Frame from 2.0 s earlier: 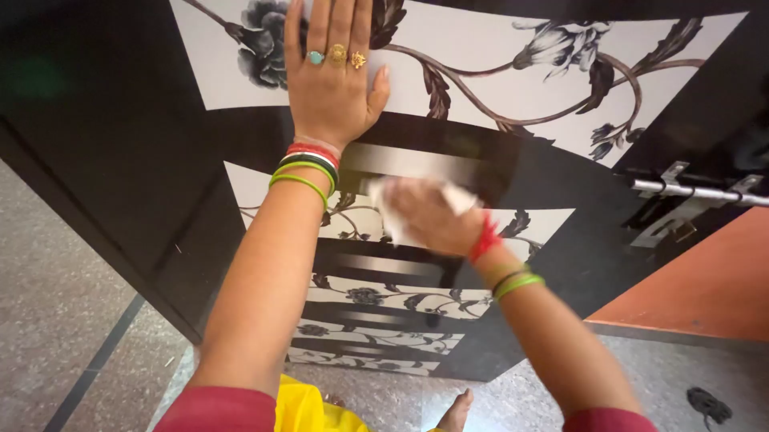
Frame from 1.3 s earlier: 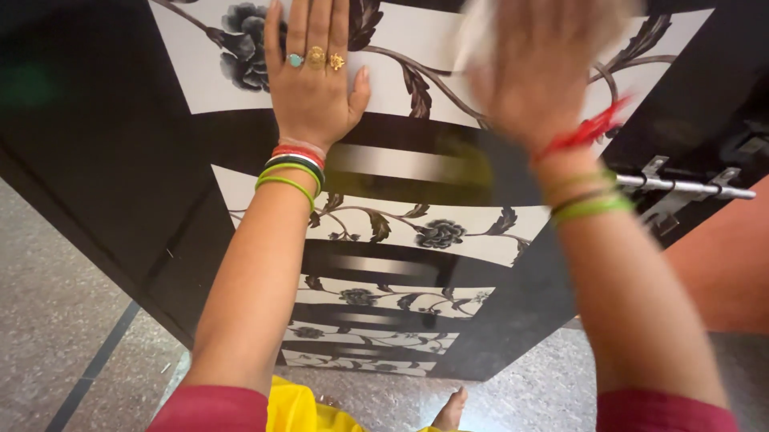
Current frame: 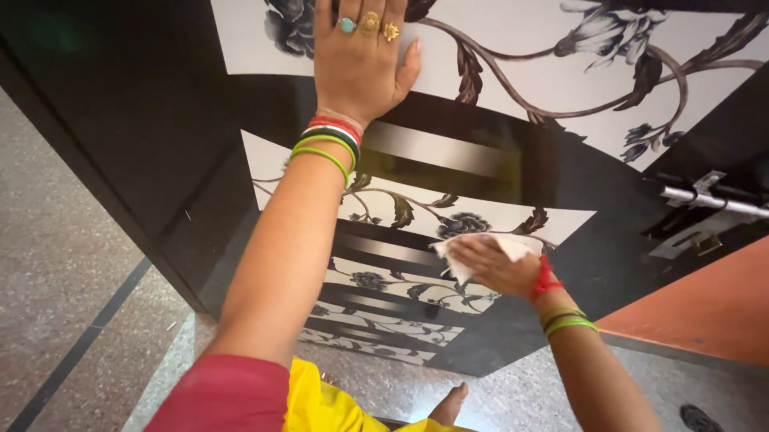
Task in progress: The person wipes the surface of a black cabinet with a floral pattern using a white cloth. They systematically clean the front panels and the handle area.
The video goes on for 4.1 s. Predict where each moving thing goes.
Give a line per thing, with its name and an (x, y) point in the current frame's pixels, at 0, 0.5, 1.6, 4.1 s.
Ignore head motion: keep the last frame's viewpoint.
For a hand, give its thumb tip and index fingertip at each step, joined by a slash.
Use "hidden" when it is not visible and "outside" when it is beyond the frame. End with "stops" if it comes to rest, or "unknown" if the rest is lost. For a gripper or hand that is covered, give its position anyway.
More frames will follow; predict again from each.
white cloth: (483, 254) outside (567, 164) (513, 3)
left hand: (411, 44)/outside (425, 44)/outside (431, 44)/outside (430, 38)/outside
right hand: (473, 265)/(452, 239) outside (521, 177)/(553, 137) (488, 45)/outside

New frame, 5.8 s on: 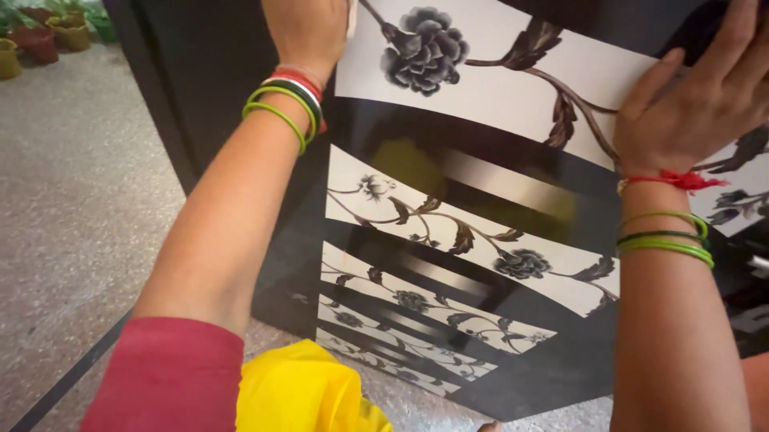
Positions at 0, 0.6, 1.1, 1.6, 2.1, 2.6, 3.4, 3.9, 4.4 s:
white cloth: hidden (390, 78) (401, 169) (421, 31) (339, 226) (455, 60) (467, 30) (366, 221) (597, 99)
right hand: (675, 78)/(744, 5) (680, 76)/outside (682, 77)/outside (681, 82)/outside (681, 78)/outside (684, 83)/outside (671, 92)/(727, 22) (642, 117)/(682, 60) (652, 107)/(687, 53)

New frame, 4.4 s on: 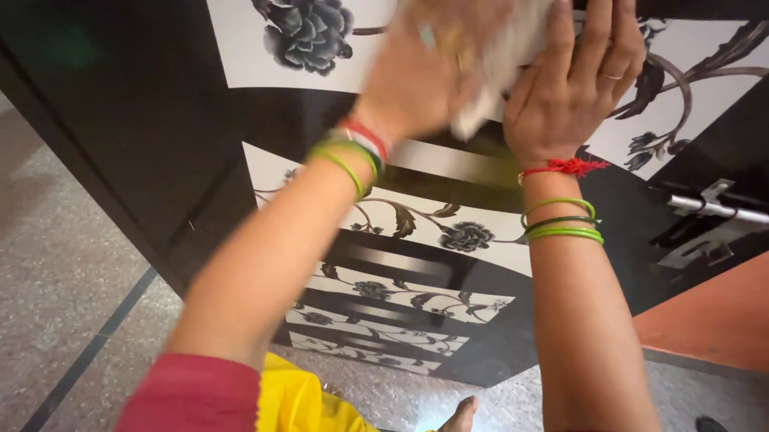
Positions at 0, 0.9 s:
white cloth: (499, 54) (310, 52)
left hand: (469, 78)/(465, 41) (324, 91)/(304, 37)
right hand: (546, 54)/outside (546, 72)/(557, 7)

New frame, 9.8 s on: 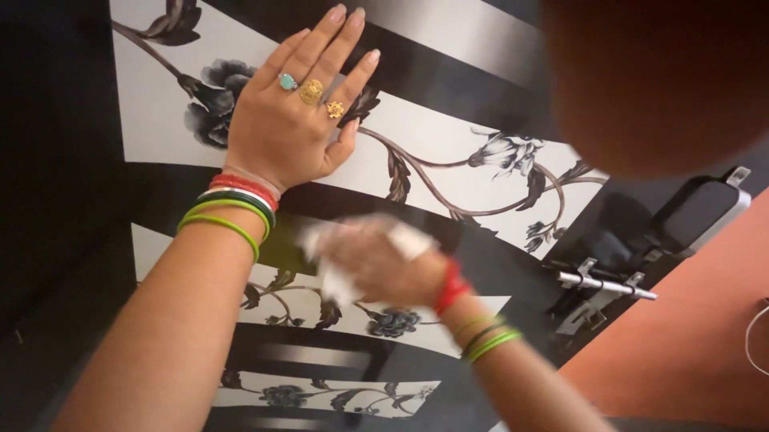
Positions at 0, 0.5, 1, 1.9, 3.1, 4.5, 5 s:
white cloth: (361, 254) (460, 163) (473, 207) (482, 141) (337, 231) (578, 160) (381, 329)
left hand: (349, 112)/(369, 54) (344, 113)/(369, 51) (342, 115)/(368, 58) (332, 118)/(360, 63) (345, 132)/(358, 72) (343, 117)/(363, 67) (344, 116)/(366, 69)
right hand: (363, 269)/(334, 235) (437, 203)/(466, 160) (460, 221)/(463, 180) (459, 173)/(466, 134) (328, 256)/(316, 221) (521, 187)/(555, 142) (360, 336)/(366, 308)

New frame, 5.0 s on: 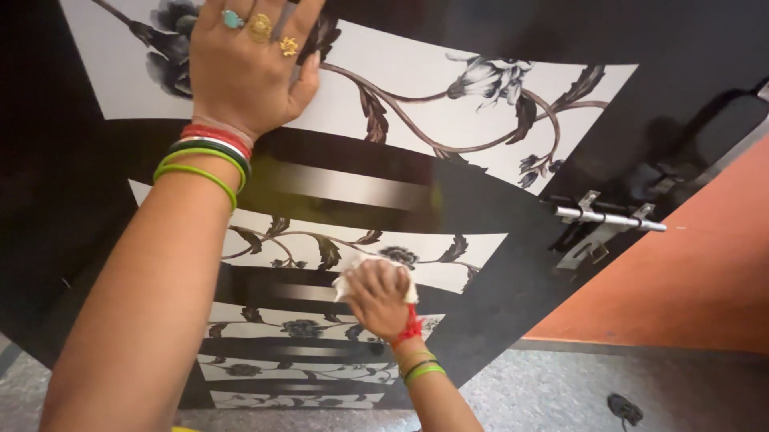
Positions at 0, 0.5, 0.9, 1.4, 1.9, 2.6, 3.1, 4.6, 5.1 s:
white cloth: (375, 278) (526, 264) (373, 227) (486, 212) (524, 190) (370, 194) (314, 217) (379, 200) (127, 96)
left hand: (300, 54)/outside (315, 54)/outside (314, 56)/outside (308, 50)/outside (305, 49)/outside (300, 47)/outside (292, 81)/(311, 13) (356, 239)/(358, 217) (219, 165)/(167, 115)
right hand: (355, 286)/(358, 259) (512, 238)/(559, 246) (379, 249)/(370, 218) (437, 233)/(463, 206) (480, 216)/(512, 186) (370, 248)/(371, 204) (322, 276)/(312, 245) (403, 252)/(401, 199) (397, 250)/(458, 199)

